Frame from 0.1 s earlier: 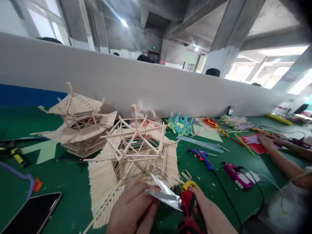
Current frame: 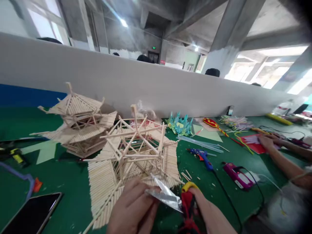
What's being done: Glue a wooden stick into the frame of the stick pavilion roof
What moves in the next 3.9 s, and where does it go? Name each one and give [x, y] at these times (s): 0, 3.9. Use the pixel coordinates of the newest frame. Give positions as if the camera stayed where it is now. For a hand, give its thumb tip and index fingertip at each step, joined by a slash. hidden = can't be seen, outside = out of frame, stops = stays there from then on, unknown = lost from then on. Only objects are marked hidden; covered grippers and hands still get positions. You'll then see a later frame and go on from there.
red and yellow scissors: [183, 205] [187, 212]
left hand: [152, 199]/[163, 200] [167, 212]/[171, 214]
right hand: [187, 229]/[182, 189] [191, 226]/[183, 197]

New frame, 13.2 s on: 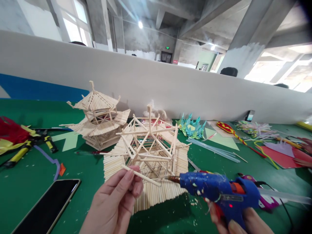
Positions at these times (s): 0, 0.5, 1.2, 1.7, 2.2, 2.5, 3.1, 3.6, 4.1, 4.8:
short wooden stick: [141, 175] [146, 172] [153, 168] [141, 165] [147, 156] [146, 153] [146, 151] [148, 153] [156, 156] [158, 155]

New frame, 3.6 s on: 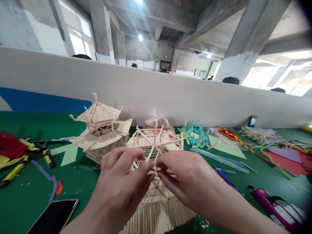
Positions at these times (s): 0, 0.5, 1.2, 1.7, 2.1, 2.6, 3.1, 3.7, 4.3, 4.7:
short wooden stick: [156, 172] [166, 176] [167, 174] [167, 174] [168, 170] hidden hidden hidden hidden hidden
left hand: [146, 170]/[155, 164] [147, 171]/[154, 170] [147, 170]/[155, 169] [147, 169]/[157, 167] [150, 168]/[157, 164] [168, 178]/[180, 169] [170, 178]/[179, 169] stops
right hand: [160, 171]/[162, 177] [181, 183]/[177, 158] [182, 179]/[179, 168] [184, 179]/[181, 169] stops

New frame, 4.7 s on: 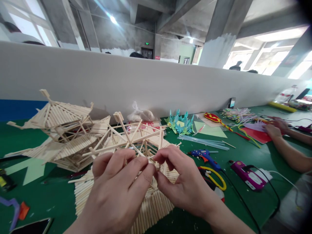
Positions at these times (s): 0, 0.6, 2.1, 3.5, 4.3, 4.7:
left hand: [144, 178]/[154, 167] [144, 176]/[152, 164] [141, 174]/[152, 166] [106, 185]/[109, 177] [104, 188]/[108, 181] [105, 188]/[107, 183]
right hand: [159, 173]/[154, 165] [159, 176]/[154, 164] [160, 174]/[155, 165] [113, 176]/[113, 181] [114, 176]/[116, 183] [114, 177]/[117, 183]

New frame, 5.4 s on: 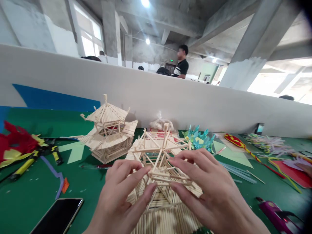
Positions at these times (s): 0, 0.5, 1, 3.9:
short wooden stick: [167, 181] [169, 180] [167, 175] [169, 167]
left hand: [149, 184]/[153, 172] [153, 177]/[158, 166] [149, 181]/[154, 167] outside
right hand: [176, 180]/[169, 162] [201, 188]/[200, 176] [193, 179]/[191, 173] outside

